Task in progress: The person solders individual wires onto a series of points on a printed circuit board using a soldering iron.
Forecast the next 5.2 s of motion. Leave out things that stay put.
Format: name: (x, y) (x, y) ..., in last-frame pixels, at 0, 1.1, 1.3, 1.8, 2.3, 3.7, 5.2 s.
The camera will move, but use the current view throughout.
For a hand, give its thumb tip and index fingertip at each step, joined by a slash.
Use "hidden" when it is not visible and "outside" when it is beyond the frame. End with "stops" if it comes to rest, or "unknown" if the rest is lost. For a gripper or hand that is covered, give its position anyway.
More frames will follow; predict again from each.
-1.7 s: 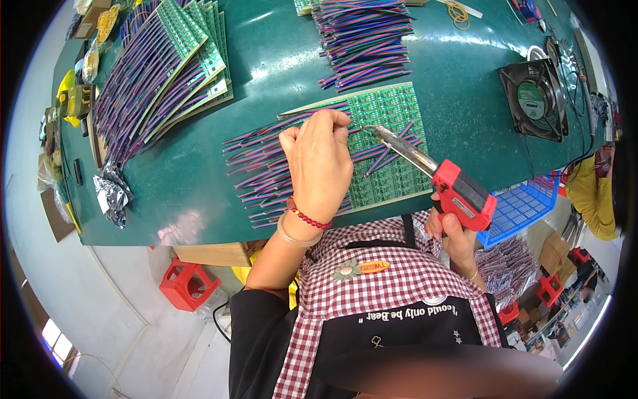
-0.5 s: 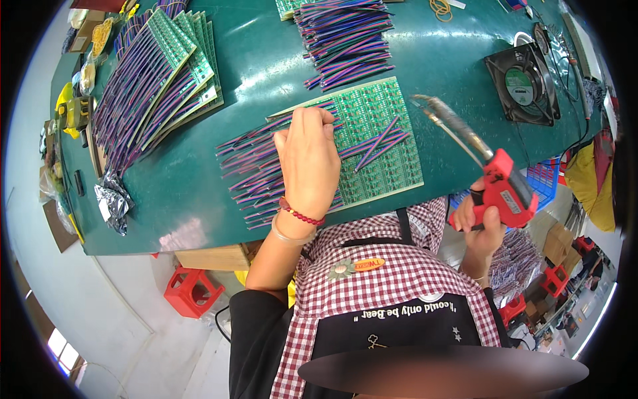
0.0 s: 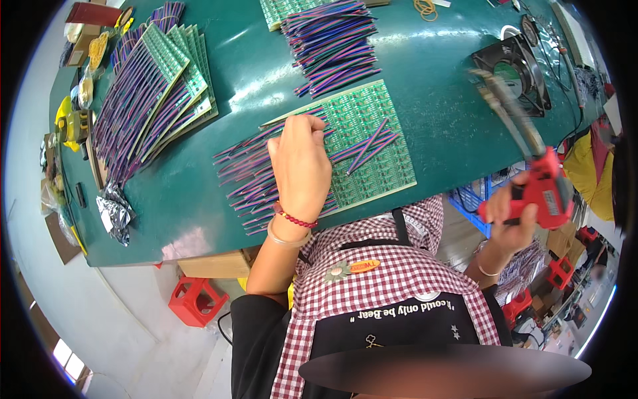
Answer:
red soldering gun: (542, 175) (570, 170) (510, 174) (428, 180) (422, 188) (422, 192) (478, 163)
purple multicolor ribbon wire: (330, 131) (323, 132) (326, 136) (330, 136) (330, 137) hidden (307, 144)
left hand: (317, 134)/(317, 129) (311, 136)/(308, 130) (317, 140)/(314, 133) (321, 141)/(319, 138) (323, 143)/(321, 138) (323, 142)/(323, 138) (328, 201)/(294, 152)
right hand: (532, 207)/(512, 170) (560, 200)/(548, 156) (503, 211)/(484, 172) (421, 214)/(415, 189) (408, 224)/(409, 213) (409, 225)/(416, 195) (476, 191)/(453, 168)

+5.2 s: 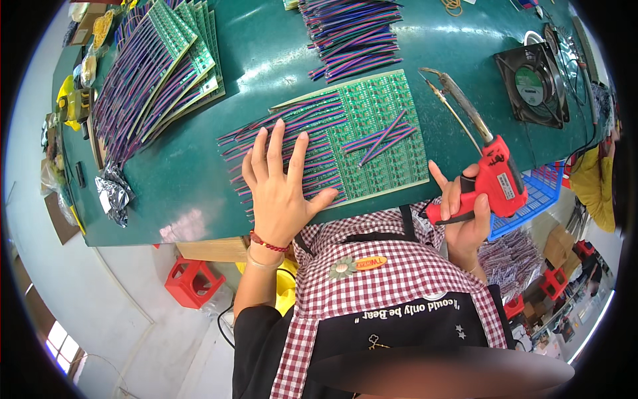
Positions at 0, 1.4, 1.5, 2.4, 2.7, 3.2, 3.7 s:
red soldering gun: (492, 165) (516, 171) (518, 171) (515, 169) (515, 171) (475, 183) (452, 177)
small bunch of purple ribbon wires: hidden (362, 26) (362, 25) (389, 59) (398, 123) (389, 147) (389, 147)
purple multicolor ribbon wire: hidden hidden hidden hidden hidden (341, 120) (350, 131)
left hand: (336, 188)/(305, 135) (352, 33)/(344, 27) (351, 32)/(343, 26) (379, 66)/(372, 61) (384, 130)/(377, 127) (334, 127)/(333, 120) (344, 134)/(343, 130)
right hand: (488, 193)/(466, 167) (508, 194)/(495, 168) (509, 194)/(496, 167) (508, 192)/(494, 166) (508, 197)/(492, 168) (472, 217)/(453, 180) (444, 211)/(434, 190)

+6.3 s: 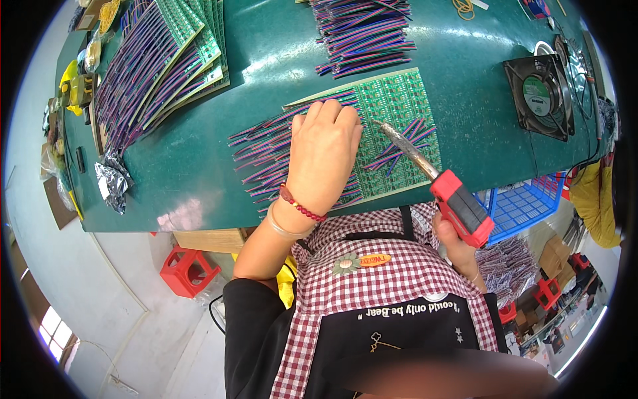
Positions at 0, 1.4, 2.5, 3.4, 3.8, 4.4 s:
red soldering gun: (449, 192) (459, 192) (495, 193) (484, 174) (464, 165) (502, 155)
purple multicolor ribbon wire: hidden hidden (363, 114) (387, 157) (407, 202) (364, 188)
right hand: (430, 226)/(432, 208) (438, 223)/(438, 209) (492, 229)/(480, 188) (444, 206)/(454, 170) (419, 203)/(424, 185) (465, 184)/(474, 157)

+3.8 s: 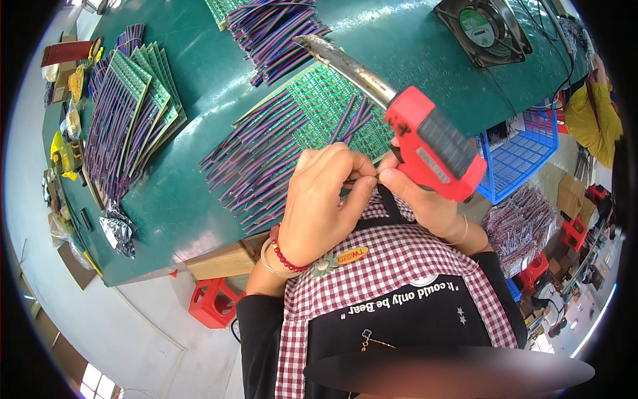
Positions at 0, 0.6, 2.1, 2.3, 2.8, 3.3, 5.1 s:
red soldering gun: (419, 125) (457, 100) (422, 160) (417, 161) (425, 160) (425, 161) (434, 162)
purple multicolor ribbon wire: (369, 180) (322, 178) (314, 126) (314, 126) (314, 126) (313, 124) hidden
left hand: (368, 181)/(366, 178) (347, 170)/(344, 166) (307, 131)/(303, 132) stops
right hand: (382, 177)/(383, 158) (425, 143)/(428, 113) (412, 197)/(409, 178) (409, 196)/(407, 179) (416, 196)/(414, 176) (414, 200)/(412, 180) (420, 200)/(420, 182)

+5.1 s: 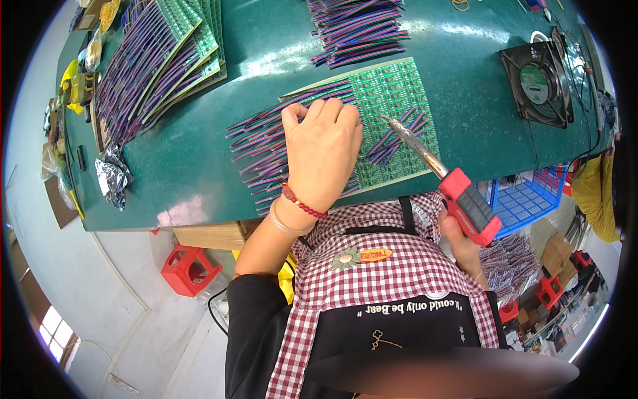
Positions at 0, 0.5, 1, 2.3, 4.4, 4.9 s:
red soldering gun: (458, 191) (447, 182) (507, 178) (445, 187) (442, 193) (446, 196)
right hand: (435, 222)/(440, 205) (430, 215)/(432, 195) (488, 203)/(484, 177) (432, 218)/(433, 197) (428, 224)/(434, 203) (428, 229)/(434, 208)

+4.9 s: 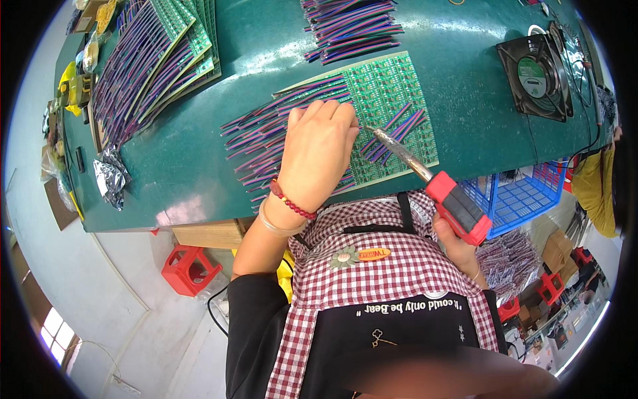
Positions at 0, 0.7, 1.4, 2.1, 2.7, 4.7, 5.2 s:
red soldering gun: (445, 193) (450, 193) (503, 180) (462, 185) (448, 189) (453, 199) (453, 200)
left hand: (353, 129)/(349, 129) (354, 130)/(349, 130) (399, 122)/(396, 116) (353, 140)/(352, 135) (352, 139)/(348, 137) unknown
right hand: (427, 225)/(432, 204) (433, 225)/(436, 208) (487, 206)/(481, 178) (448, 217)/(446, 191) (433, 220)/(430, 215) (434, 232)/(438, 218) (434, 234)/(439, 220)

